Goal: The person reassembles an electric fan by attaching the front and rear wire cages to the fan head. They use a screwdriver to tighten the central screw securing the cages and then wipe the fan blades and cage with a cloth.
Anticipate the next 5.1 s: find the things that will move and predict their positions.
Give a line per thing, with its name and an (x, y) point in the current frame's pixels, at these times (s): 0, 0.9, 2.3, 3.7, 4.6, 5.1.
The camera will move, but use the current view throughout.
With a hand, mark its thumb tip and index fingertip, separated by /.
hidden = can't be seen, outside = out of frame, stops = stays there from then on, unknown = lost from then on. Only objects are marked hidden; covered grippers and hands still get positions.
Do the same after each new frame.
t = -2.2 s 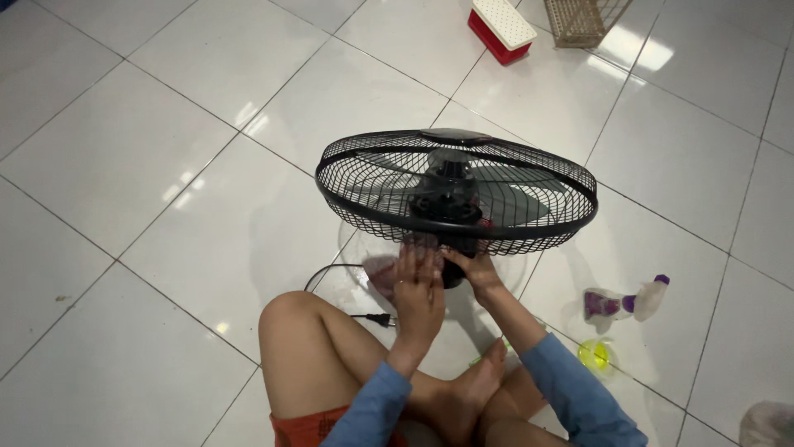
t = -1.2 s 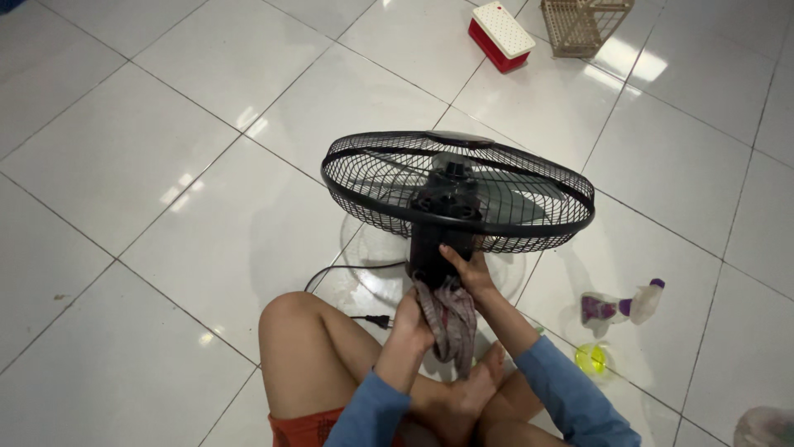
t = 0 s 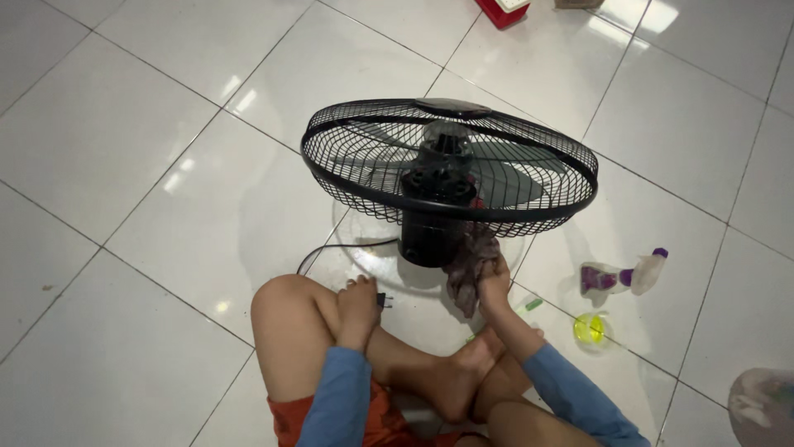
red and grey plaid cloth: (471, 267) (526, 285) (576, 302) (517, 275) (550, 281) (513, 297)
black power plug with cord: (380, 300) (509, 263) (541, 286) hidden (534, 288) (567, 278)
left hand: (376, 304)/(374, 286) (503, 281)/(511, 272) (523, 302)/(528, 297) (518, 328)/(516, 297) (515, 304)/(528, 317) (519, 328)/(534, 338)
right hand: (484, 253)/(480, 248) (539, 279)/(534, 268) (608, 254)/(542, 250) (542, 296)/(542, 284) (590, 295)/(570, 280) (555, 299)/(535, 297)

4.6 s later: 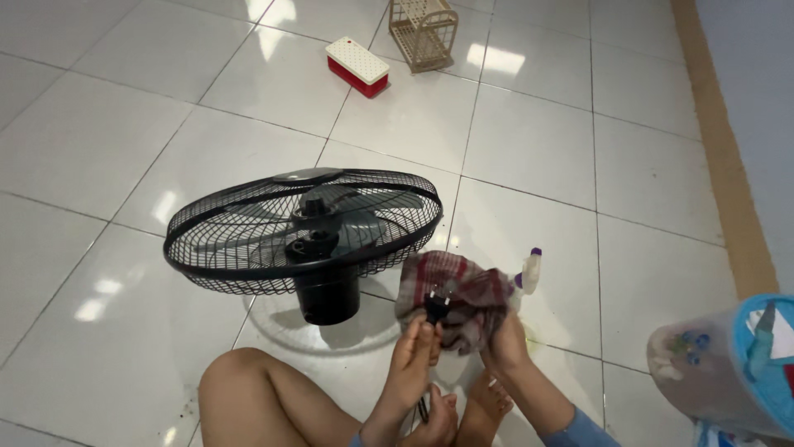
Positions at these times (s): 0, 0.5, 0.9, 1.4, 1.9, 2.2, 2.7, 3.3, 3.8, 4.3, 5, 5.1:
red and grey plaid cloth: (457, 296) (432, 321) (432, 325) (460, 365) (447, 345) (435, 366) (424, 381) (421, 322) (453, 343) (454, 318) (429, 369) (436, 371)
black power plug with cord: (435, 307) (465, 289) (465, 301) (447, 314) (435, 295) (447, 296) (411, 267) (455, 321) (444, 294) (486, 331) (401, 305) (397, 296)
left hand: (429, 326)/(444, 335) (445, 348)/(461, 352) (440, 357)/(444, 348) (441, 325)/(447, 317) (438, 306)/(435, 297) (439, 301)/(440, 285) (406, 277)/(413, 262) (452, 329)/(452, 313) (438, 300)/(447, 288) (483, 353)/(485, 338) (424, 316)/(436, 313) (411, 313)/(437, 297)
right hand: (491, 298)/(472, 290) (464, 311)/(448, 315) (460, 329)/(451, 331) (459, 350)/(448, 343) (475, 298)/(453, 287) (452, 316)/(440, 310) (468, 333)/(444, 337) (465, 328)/(455, 316) (484, 332)/(477, 341) (448, 359)/(454, 341) (442, 350)/(424, 348) (465, 354)/(448, 340)

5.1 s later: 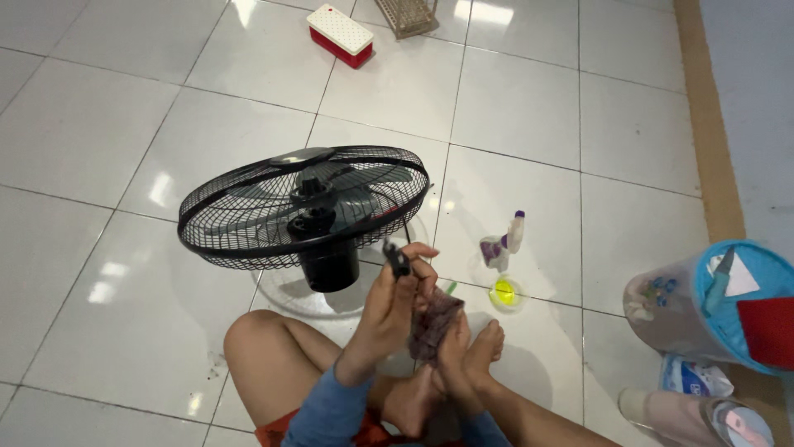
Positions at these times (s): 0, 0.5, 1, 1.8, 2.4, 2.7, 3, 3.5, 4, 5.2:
red and grey plaid cloth: (434, 325) (450, 282) (453, 305) (469, 315) (453, 336) (455, 333) (448, 326) (440, 332) (446, 331) (424, 296)
black power plug with cord: (397, 260) (463, 288) (460, 294) (473, 301) (465, 313) (466, 315) (462, 303) (467, 265) (501, 281) (448, 296)
left hand: (409, 272)/(431, 258) (460, 308)/(464, 278) (456, 321)/(448, 271) (467, 324)/(476, 306) (451, 328)/(456, 324) (454, 337)/(465, 321) (455, 324)/(459, 313) (444, 322)/(450, 319) (447, 336)/(457, 326) (424, 317)/(427, 295)
right hand: (459, 309)/(444, 299) (486, 292)/(501, 275) (456, 296)/(467, 283) (482, 302)/(476, 297) (469, 312)/(462, 316) (475, 308)/(466, 312) (473, 298)/(464, 300) (477, 276)/(468, 255) (503, 261)/(487, 263) (448, 286)/(443, 276)

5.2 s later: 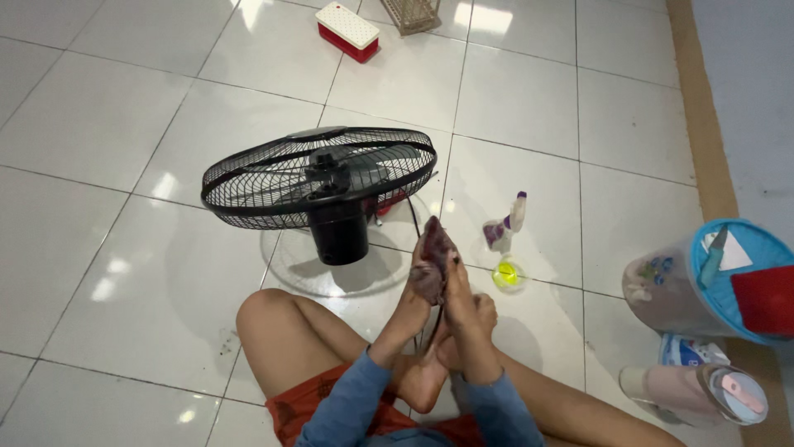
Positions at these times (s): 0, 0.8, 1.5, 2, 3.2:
red and grey plaid cloth: (431, 261) (407, 272) (417, 260) (400, 266) (408, 268)
black power plug with cord: (453, 262) (439, 273) (427, 254) stops
left hand: (431, 280)/(433, 260) (403, 257)/(416, 251) (409, 273)/(417, 254) (403, 256)/(409, 249) (395, 259)/(409, 248)
right hand: (453, 251)/(448, 245) (430, 271)/(434, 255) (427, 257)/(419, 242) (411, 268)/(410, 242) (420, 265)/(429, 262)

